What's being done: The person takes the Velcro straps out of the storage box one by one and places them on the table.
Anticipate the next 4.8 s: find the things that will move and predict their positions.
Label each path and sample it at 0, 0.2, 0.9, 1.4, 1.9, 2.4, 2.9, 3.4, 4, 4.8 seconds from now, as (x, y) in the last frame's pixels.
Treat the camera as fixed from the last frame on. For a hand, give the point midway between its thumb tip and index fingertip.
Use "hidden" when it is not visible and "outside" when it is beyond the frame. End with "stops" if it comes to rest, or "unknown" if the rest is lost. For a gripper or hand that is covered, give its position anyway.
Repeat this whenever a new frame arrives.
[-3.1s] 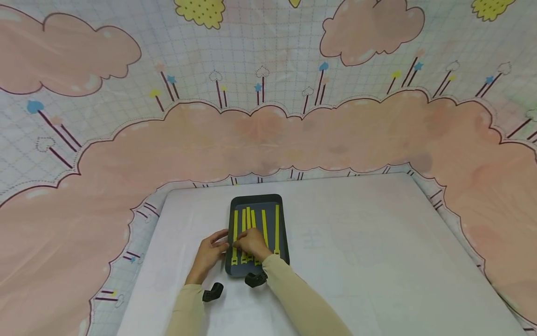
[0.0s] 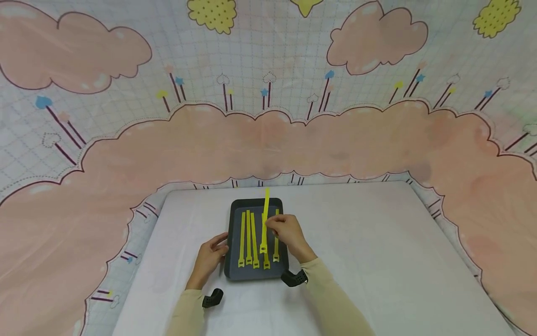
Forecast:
yellow Velcro strap: (265, 220) (273, 218) (296, 218) (296, 221) stops
right hand: (261, 223) (270, 221) (294, 220) (293, 224) (293, 227) (296, 220) (288, 218) (268, 224) (246, 232) (238, 240)

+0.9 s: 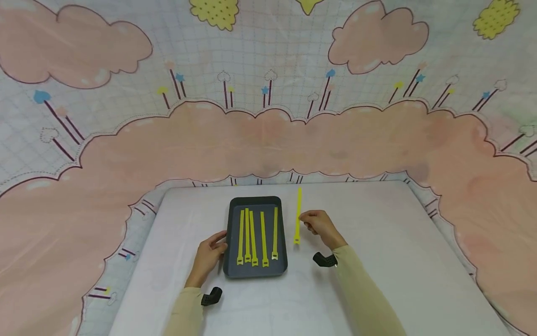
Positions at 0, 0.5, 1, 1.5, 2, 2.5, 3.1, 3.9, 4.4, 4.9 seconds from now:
right hand: (293, 218) (292, 222) (292, 225) (295, 218) (288, 216) (267, 223) (245, 230) (237, 238) (232, 241) (227, 244)

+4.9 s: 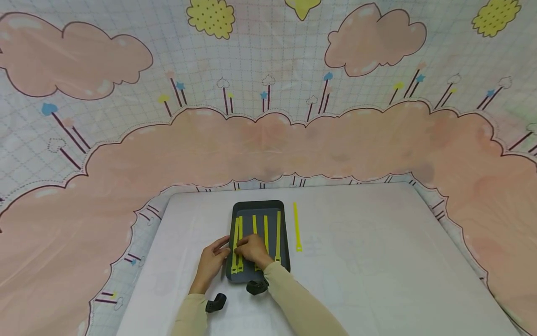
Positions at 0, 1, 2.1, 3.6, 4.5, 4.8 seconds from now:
yellow Velcro strap: (236, 245) (232, 248) (255, 235) (309, 222) stops
right hand: (230, 248) (226, 251) (251, 236) (306, 223) stops

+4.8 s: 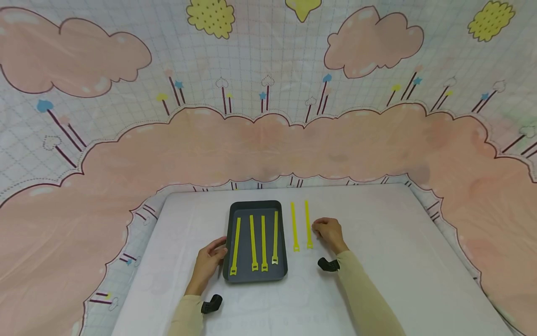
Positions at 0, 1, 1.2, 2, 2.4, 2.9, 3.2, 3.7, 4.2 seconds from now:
yellow Velcro strap: (263, 243) (263, 243) (263, 243) (263, 243) (263, 243) (263, 243) (263, 243) (263, 243) (267, 232)
right hand: (307, 224) (284, 228) (274, 232) (252, 240) (247, 242) (246, 246) stops

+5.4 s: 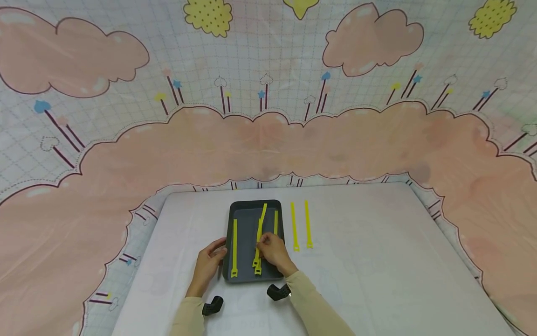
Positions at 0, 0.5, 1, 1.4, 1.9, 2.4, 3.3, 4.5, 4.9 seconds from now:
yellow Velcro strap: (259, 234) (259, 231) (259, 229) (259, 232) (259, 234) (252, 232) (249, 237) (271, 228) (279, 233)
yellow Velcro strap: (259, 249) (263, 243) (265, 241) (263, 245) (262, 245) (267, 241) (264, 251) stops
right hand: (252, 244) (252, 242) (251, 241) (252, 244) (252, 245) (248, 245) (245, 247) (265, 237) (274, 230)

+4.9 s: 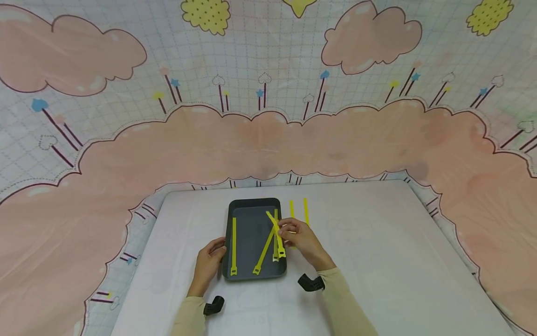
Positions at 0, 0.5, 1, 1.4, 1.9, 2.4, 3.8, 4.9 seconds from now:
yellow Velcro strap: (278, 231) (298, 224) (318, 219) (322, 220) stops
yellow Velcro strap: (275, 238) (275, 238) (275, 238) (275, 238) (275, 238) (275, 238) (275, 238) (269, 227)
right hand: (273, 229) (294, 225) (313, 222) (319, 222) (321, 223) (325, 221) (265, 238) (251, 245)

